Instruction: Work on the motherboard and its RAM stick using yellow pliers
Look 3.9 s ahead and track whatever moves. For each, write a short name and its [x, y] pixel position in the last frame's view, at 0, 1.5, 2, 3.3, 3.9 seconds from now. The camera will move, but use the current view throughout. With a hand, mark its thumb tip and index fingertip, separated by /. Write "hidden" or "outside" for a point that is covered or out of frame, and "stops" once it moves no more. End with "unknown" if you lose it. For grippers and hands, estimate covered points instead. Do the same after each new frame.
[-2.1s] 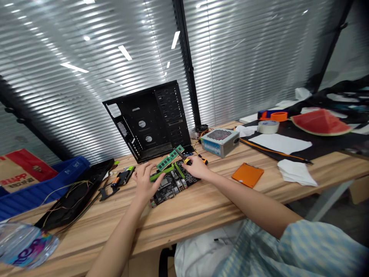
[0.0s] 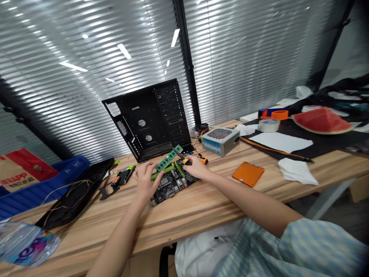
left hand: [161, 171]/[157, 165] [168, 176]/[162, 165] [171, 174]/[165, 165] [157, 172]/[160, 161] [157, 172]/[160, 161]

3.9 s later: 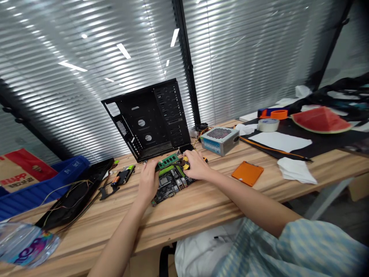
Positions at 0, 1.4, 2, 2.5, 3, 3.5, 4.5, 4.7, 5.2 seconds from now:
green RAM stick: [168, 161] [167, 167] [167, 167] [167, 167] [167, 167] [165, 173] [174, 192] stops
left hand: [157, 172]/[159, 161] [165, 177]/[166, 166] [164, 176]/[165, 166] [164, 177]/[165, 166] [167, 177]/[166, 167] [168, 176]/[167, 167] [161, 193]/[175, 174] [163, 189]/[176, 176] [165, 188]/[177, 181]
right hand: [186, 169]/[183, 159] [184, 175]/[180, 165] [184, 176]/[179, 166] [184, 176]/[178, 164] [183, 177]/[178, 164] [185, 174]/[179, 167] [188, 169]/[182, 163] stops

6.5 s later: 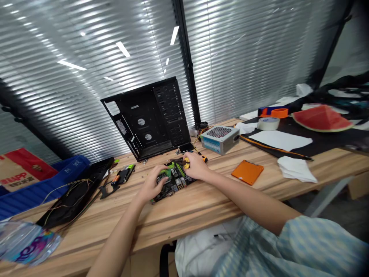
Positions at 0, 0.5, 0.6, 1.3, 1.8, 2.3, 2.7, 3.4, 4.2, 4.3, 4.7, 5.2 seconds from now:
green RAM stick: [165, 175] [163, 164] [163, 163] [162, 161] [162, 162] [161, 166] [163, 169] [166, 174] [166, 169] stops
left hand: [166, 177]/[169, 169] [162, 171]/[162, 162] [161, 171]/[161, 162] [157, 168]/[156, 160] [155, 168]/[154, 159] [151, 167]/[151, 161] [151, 168]/[155, 162] [165, 177]/[163, 171] [166, 173]/[161, 171] [166, 173]/[161, 171] [164, 173]/[158, 170] [162, 172]/[158, 172]
right hand: [187, 168]/[183, 161] [185, 170]/[183, 162] [185, 170]/[183, 162] [183, 168]/[183, 160] [184, 168]/[182, 159] [186, 169]/[183, 162] [189, 163]/[184, 159] [189, 161]/[183, 159] [191, 159]/[185, 157] [191, 158]/[185, 157] [191, 157]/[185, 156] [192, 158]/[185, 154]

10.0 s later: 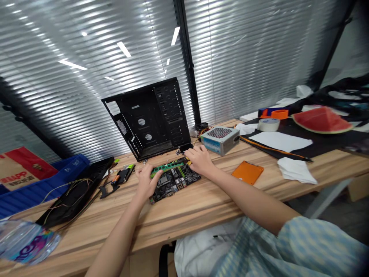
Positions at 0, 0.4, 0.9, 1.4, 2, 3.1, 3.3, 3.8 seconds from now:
green RAM stick: [167, 167] [167, 167] [167, 167] [167, 167] [166, 167] [163, 169] [163, 169] [157, 166]
left hand: [160, 170]/[158, 170] [160, 170]/[158, 170] [160, 170]/[158, 171] [161, 170]/[159, 171] [159, 169]/[158, 171] [164, 173]/[156, 162] [164, 174]/[156, 162] [160, 169]/[150, 161]

